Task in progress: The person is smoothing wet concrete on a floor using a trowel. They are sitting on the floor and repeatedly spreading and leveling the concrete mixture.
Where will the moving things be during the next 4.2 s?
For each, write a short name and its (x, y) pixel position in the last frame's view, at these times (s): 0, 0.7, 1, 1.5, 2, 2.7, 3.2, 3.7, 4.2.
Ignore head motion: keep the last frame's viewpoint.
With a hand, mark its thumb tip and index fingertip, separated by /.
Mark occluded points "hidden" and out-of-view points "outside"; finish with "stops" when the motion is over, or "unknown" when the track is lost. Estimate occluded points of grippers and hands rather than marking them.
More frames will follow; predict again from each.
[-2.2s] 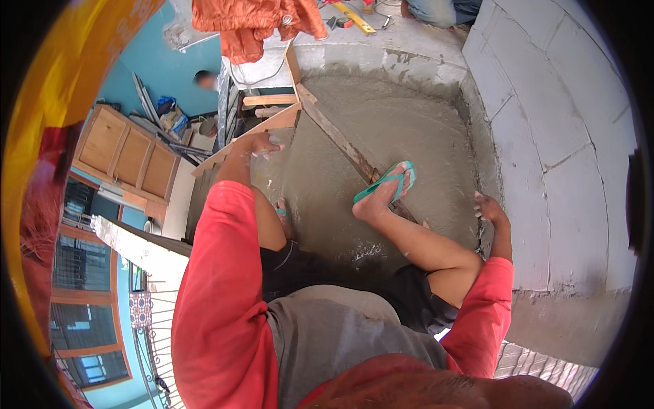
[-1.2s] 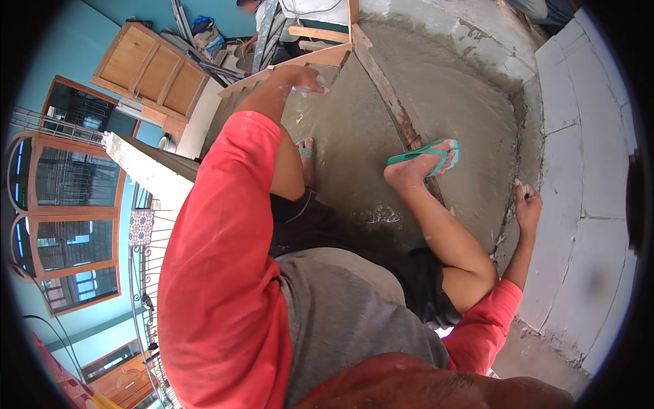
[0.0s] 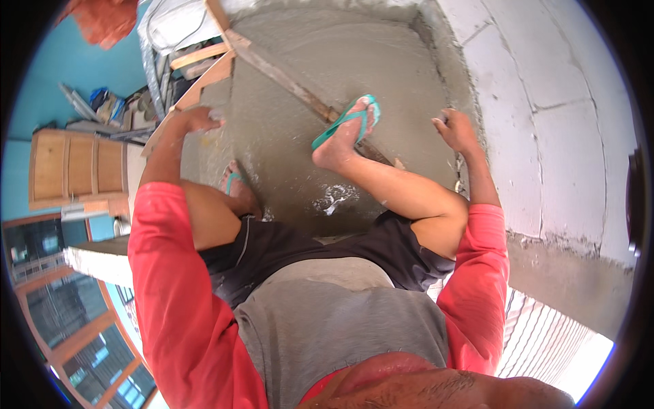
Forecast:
left hand: (225, 125)/(215, 118) (223, 124)/(213, 118) (223, 125)/(214, 118) (223, 122)/(216, 116) (218, 116)/(211, 111) (224, 126)/(217, 121) (239, 122)/(231, 116) (238, 118)/(228, 114) (203, 121)/(190, 112)

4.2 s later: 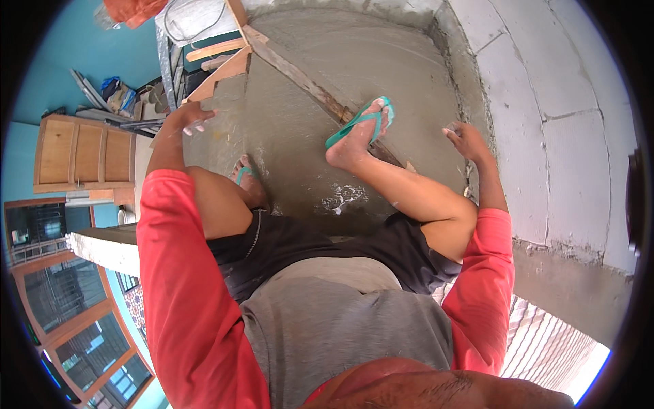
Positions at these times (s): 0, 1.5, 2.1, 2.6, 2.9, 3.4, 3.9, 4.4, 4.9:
left hand: (217, 113)/(205, 104) (221, 112)/(206, 100) (221, 112)/(207, 93) (221, 111)/(208, 97) (226, 105)/(215, 97) (208, 58)/(197, 50) (186, 34)/(174, 33) (197, 57)/(187, 58) (163, 39)/(163, 46)

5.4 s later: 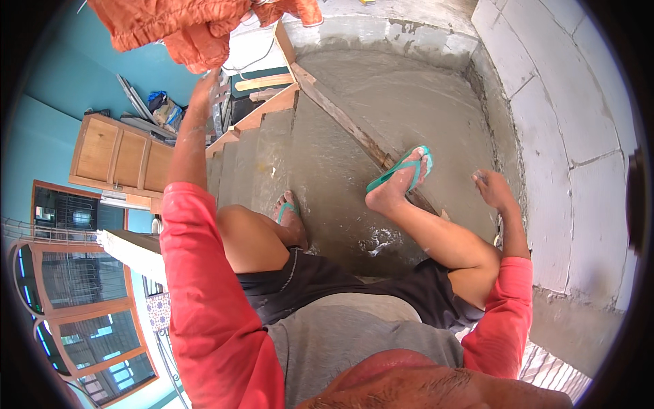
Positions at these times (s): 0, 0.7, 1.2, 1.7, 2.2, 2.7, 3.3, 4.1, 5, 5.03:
left hand: (218, 64)/(218, 72) (253, 104)/(249, 110) (264, 151)/(250, 140) (278, 143)/(265, 132) (277, 145)/(266, 136) (278, 146)/(267, 136) (272, 147)/(262, 138) (275, 148)/(261, 145) (262, 150)/(250, 140) (262, 150)/(251, 138)

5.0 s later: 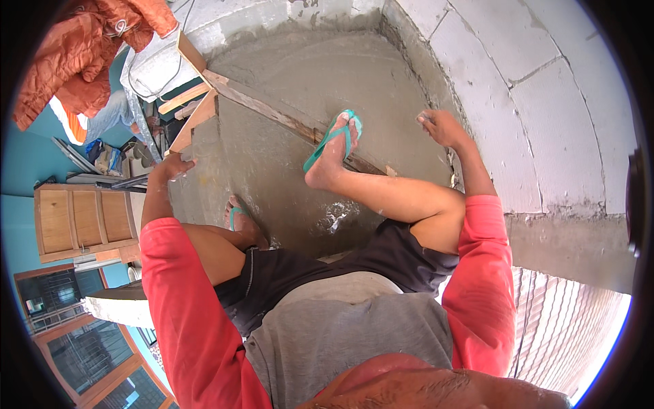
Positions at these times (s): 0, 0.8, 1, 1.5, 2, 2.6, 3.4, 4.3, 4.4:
left hand: (194, 163)/(183, 154) (198, 159)/(184, 166) (195, 160)/(183, 148) (205, 158)/(189, 163) (206, 155)/(194, 154) stops

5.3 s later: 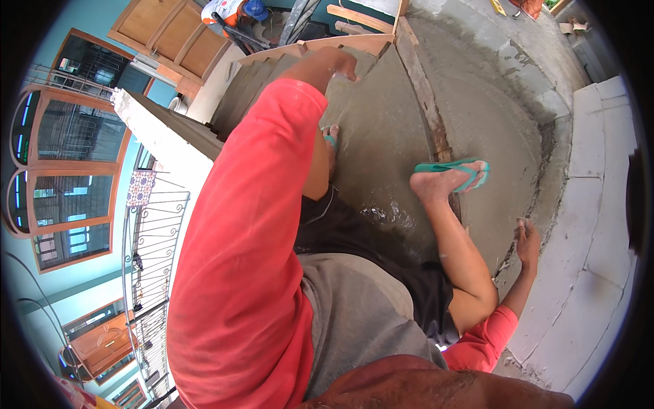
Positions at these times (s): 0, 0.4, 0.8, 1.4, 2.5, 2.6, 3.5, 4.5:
left hand: (356, 82)/(345, 72) (356, 83)/(345, 73) (355, 86)/(344, 75) (347, 87)/(337, 74) (354, 100)/(342, 86) (352, 99)/(340, 86) (347, 96)/(334, 85) (308, 82)/(300, 74)
right hand: (522, 221)/(518, 222) (521, 222)/(518, 222) (522, 221)/(518, 221) (523, 221)/(520, 221) (529, 217)/(525, 216) (529, 217)/(525, 216) (529, 216)/(526, 216) (530, 209)/(526, 208)

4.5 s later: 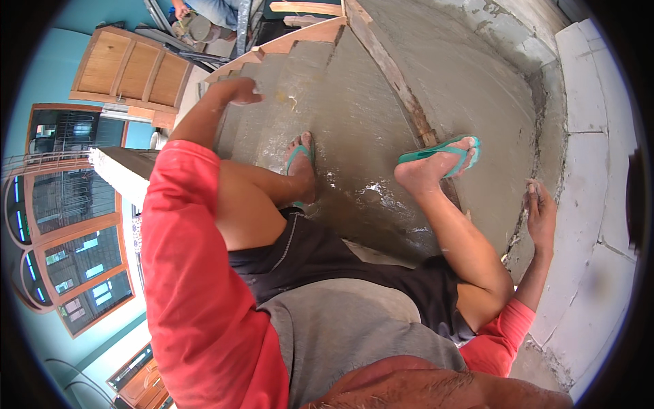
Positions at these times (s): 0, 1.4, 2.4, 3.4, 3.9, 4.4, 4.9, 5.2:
orange cement bucket: (200, 30) (200, 30) (326, 68) (513, 81) (506, 73) (475, 29) (379, 66) (402, 84)
left hand: (262, 99)/(253, 92) (300, 50)/(311, 55) (307, 90)/(330, 83) (533, 55)/(510, 29) (546, 54)/(529, 16) outside (277, 78)/(302, 75) (314, 110)/(335, 106)
right hand: (533, 186)/(528, 184) outside (372, 4)/(389, 15) (559, 80)/(551, 72) (565, 85)/(556, 70) (517, 31)/(525, 34) outside (341, 2)/(335, 18)

